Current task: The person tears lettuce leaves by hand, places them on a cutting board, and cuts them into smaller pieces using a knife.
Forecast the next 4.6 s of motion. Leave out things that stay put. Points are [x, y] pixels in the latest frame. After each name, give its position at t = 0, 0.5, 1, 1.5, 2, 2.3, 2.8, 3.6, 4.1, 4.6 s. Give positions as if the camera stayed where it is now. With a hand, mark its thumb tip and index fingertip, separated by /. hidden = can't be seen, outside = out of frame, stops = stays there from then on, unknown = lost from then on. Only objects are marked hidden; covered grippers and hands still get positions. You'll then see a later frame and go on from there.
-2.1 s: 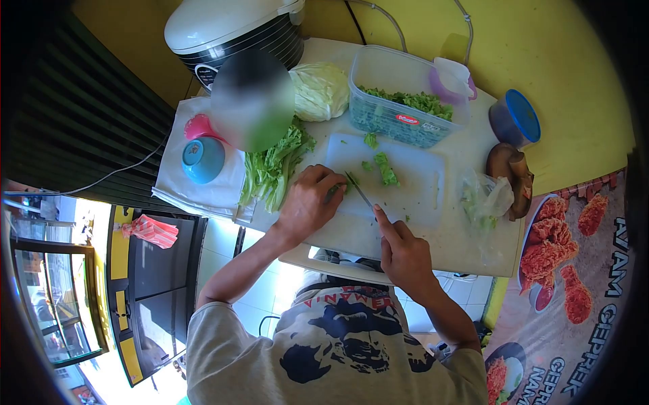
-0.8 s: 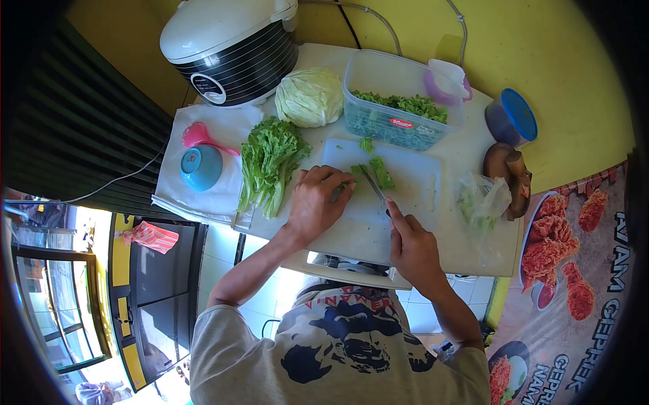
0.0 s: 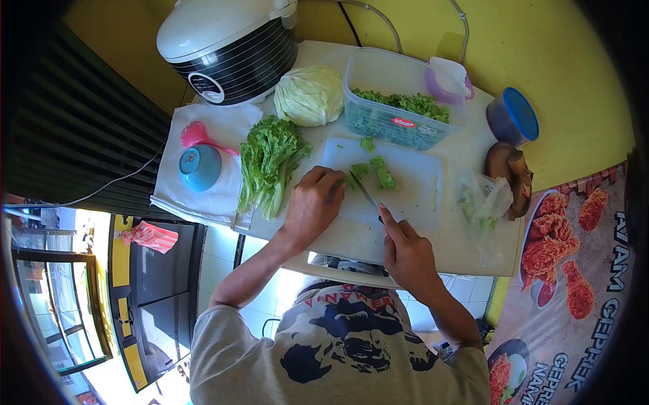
small kitchen knife with black handle: [369, 198] [364, 196] [374, 194] [368, 202] [363, 202] [360, 201] [360, 194] [349, 206] [348, 205] [381, 193]
left hand: [339, 187]/[341, 177] [340, 185]/[341, 175] [341, 189]/[342, 175] [339, 193]/[337, 178] [337, 191]/[337, 179] [336, 190]/[333, 177] [336, 192]/[332, 179] [327, 192]/[324, 172] [327, 192]/[319, 165] [334, 186]/[332, 164]
right hand: [387, 239]/[382, 205] [381, 237]/[375, 203] [390, 235]/[386, 202] [385, 243]/[380, 209] [385, 242]/[375, 210] [382, 242]/[373, 209] [379, 233]/[372, 198] [368, 249]/[362, 214] [370, 247]/[359, 213] [393, 234]/[389, 199]

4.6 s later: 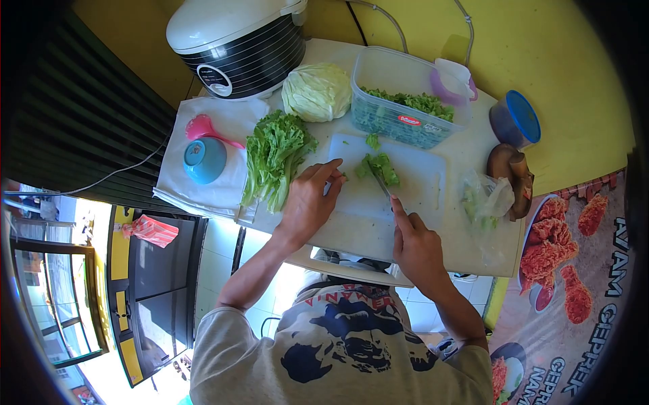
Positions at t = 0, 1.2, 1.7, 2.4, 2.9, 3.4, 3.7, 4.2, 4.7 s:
small kitchen knife with black handle: [385, 189] [404, 191] [403, 191] [427, 191] [409, 195] [388, 197] [378, 199] stops
small bunch of green lettuce pieces: [343, 177] [387, 168] [388, 169] [397, 171] [363, 177] [353, 176] [350, 176] [352, 176] [357, 174]
left hand: [339, 181]/[338, 159] [368, 171]/[371, 164] [400, 83]/[405, 68] [393, 183]/[392, 174] [353, 182]/[355, 173] [356, 181]/[353, 164] [353, 178]/[350, 165] [349, 178]/[346, 170] [348, 181]/[350, 173]
right hand: [396, 231]/[393, 196] [409, 223]/[411, 191] [410, 225]/[411, 195] [432, 225]/[435, 197] [420, 229]/[421, 199] [403, 235]/[401, 204] [390, 240]/[389, 207] [392, 237]/[390, 203] [393, 236]/[390, 202]

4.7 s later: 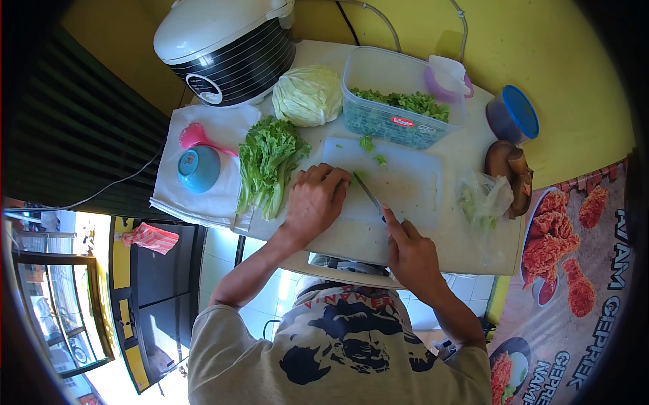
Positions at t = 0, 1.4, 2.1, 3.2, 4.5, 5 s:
small kitchen knife with black handle: [373, 199] [364, 190] [363, 205] [355, 197] [368, 201] [365, 200]
small bunch of green lettuce pieces: [351, 178] [341, 180] [338, 182] [335, 181] [342, 181] [342, 181]
left hand: [342, 186]/[343, 177] [346, 182]/[340, 170] [336, 188]/[331, 171] [333, 189]/[328, 184] [340, 195]/[343, 184] [337, 199]/[344, 188]
right hand: [390, 240]/[386, 205] [381, 231]/[376, 198] [381, 245]/[376, 211] [373, 239]/[368, 205] [387, 241]/[381, 210] [392, 236]/[379, 207]

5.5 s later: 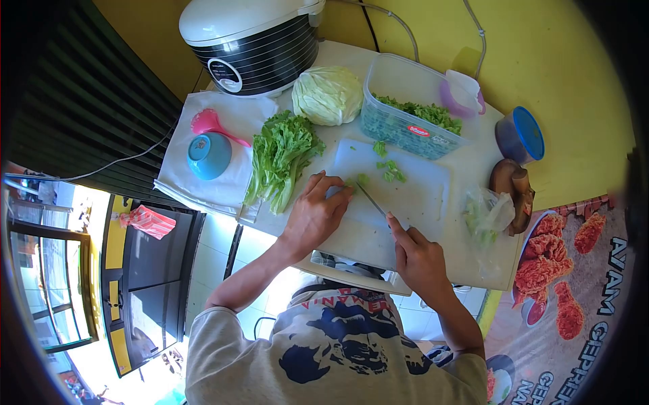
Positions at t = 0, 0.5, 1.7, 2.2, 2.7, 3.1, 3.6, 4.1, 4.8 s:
small kitchen knife with black handle: [378, 207] [411, 199] [422, 193] [405, 190] [397, 185] [391, 173] [402, 174] [418, 194] [409, 197]
small bunch of green lettuce pieces: [352, 184] [365, 173] [392, 160] [386, 155] [382, 157] [380, 154] [371, 160] [388, 169] [391, 169]
left hand: [345, 200]/[350, 190] [356, 179]/[355, 167] [392, 167]/[391, 160] [385, 162]/[386, 152] [371, 160]/[371, 154] [372, 160]/[371, 154] [376, 164]/[376, 160] [384, 161]/[385, 156] [382, 172]/[384, 168]
right hand: [396, 242]/[388, 213] [418, 238]/[421, 208] [426, 227]/[430, 198] [411, 226]/[415, 196] [408, 222]/[407, 192] [402, 210]/[399, 178] [412, 210]/[411, 179] [424, 233]/[428, 204] [412, 234]/[418, 204]

